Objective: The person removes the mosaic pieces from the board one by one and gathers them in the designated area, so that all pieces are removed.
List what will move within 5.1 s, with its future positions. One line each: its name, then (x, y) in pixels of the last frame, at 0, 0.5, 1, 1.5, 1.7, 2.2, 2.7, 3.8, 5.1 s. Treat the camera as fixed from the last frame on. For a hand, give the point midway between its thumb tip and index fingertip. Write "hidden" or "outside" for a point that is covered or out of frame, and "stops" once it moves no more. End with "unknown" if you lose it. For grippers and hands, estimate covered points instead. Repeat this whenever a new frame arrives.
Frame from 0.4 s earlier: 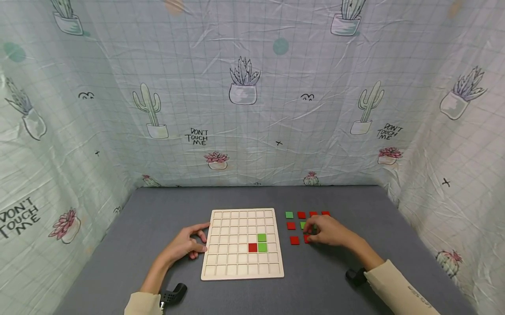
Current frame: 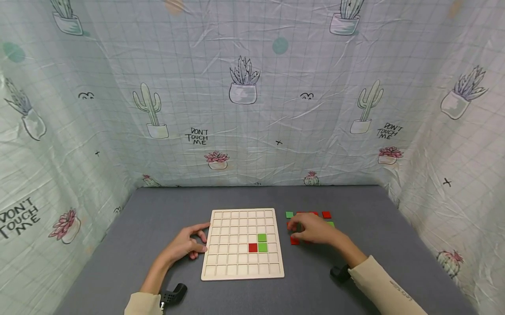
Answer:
red square mosaic tile: (253, 248) (253, 248) (253, 248) (253, 248) (253, 247) (253, 247) (252, 247) (253, 247) (281, 234)
right hand: (289, 235) (268, 236) (254, 243) (250, 250) (250, 251) (249, 249) (250, 249) (250, 246) (279, 232)

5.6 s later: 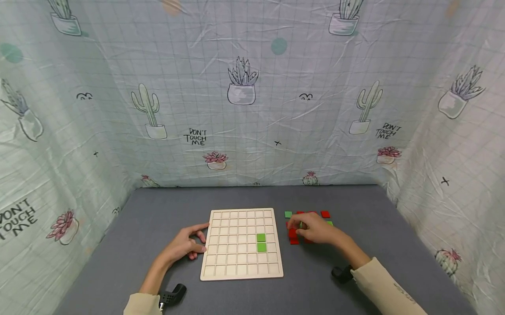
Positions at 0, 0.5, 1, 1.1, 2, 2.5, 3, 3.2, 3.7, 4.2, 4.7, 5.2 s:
red square mosaic tile: (293, 233) (309, 232) (320, 234) (321, 235) (321, 237) stops
right hand: (291, 232) (307, 229) (319, 231) (319, 232) (319, 238) (319, 239) (317, 236) (315, 234) (298, 229) (282, 230) (269, 234) (261, 236)

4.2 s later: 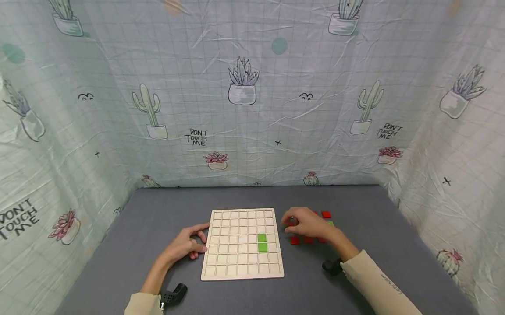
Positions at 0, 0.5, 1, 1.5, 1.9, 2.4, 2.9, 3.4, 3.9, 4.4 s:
right hand: (283, 230) (270, 234) (262, 236) (260, 238) (259, 239) (259, 239) (259, 239) (259, 239) (261, 237) (260, 235)

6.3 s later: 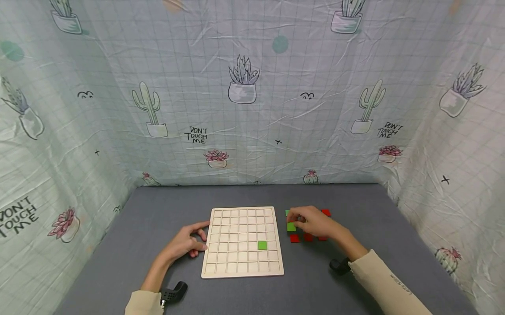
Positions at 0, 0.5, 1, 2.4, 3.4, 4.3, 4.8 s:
green square mosaic tile: (291, 227) (305, 226) (321, 228) (334, 233) stops
right hand: (289, 225) (304, 224) (319, 225) (331, 236) (330, 237) (321, 229) (300, 227)

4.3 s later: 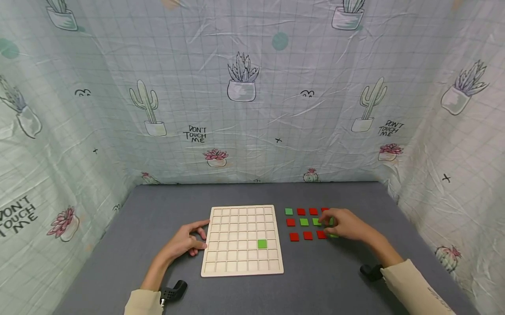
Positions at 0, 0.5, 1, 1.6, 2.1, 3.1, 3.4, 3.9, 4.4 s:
right hand: (321, 228) (300, 226) (281, 228) (265, 234) (259, 243) stops

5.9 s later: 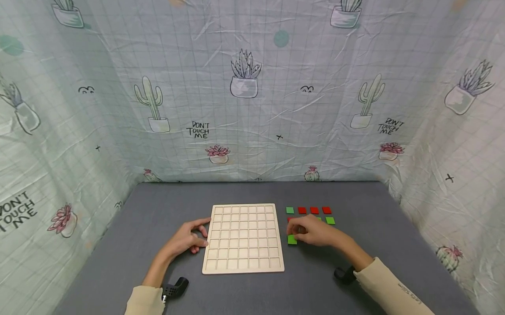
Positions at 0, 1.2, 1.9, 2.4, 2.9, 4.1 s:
green square mosaic tile: (292, 240) (300, 246) (300, 248) (299, 247) (300, 247) hidden
right hand: (290, 238) (298, 250) stops

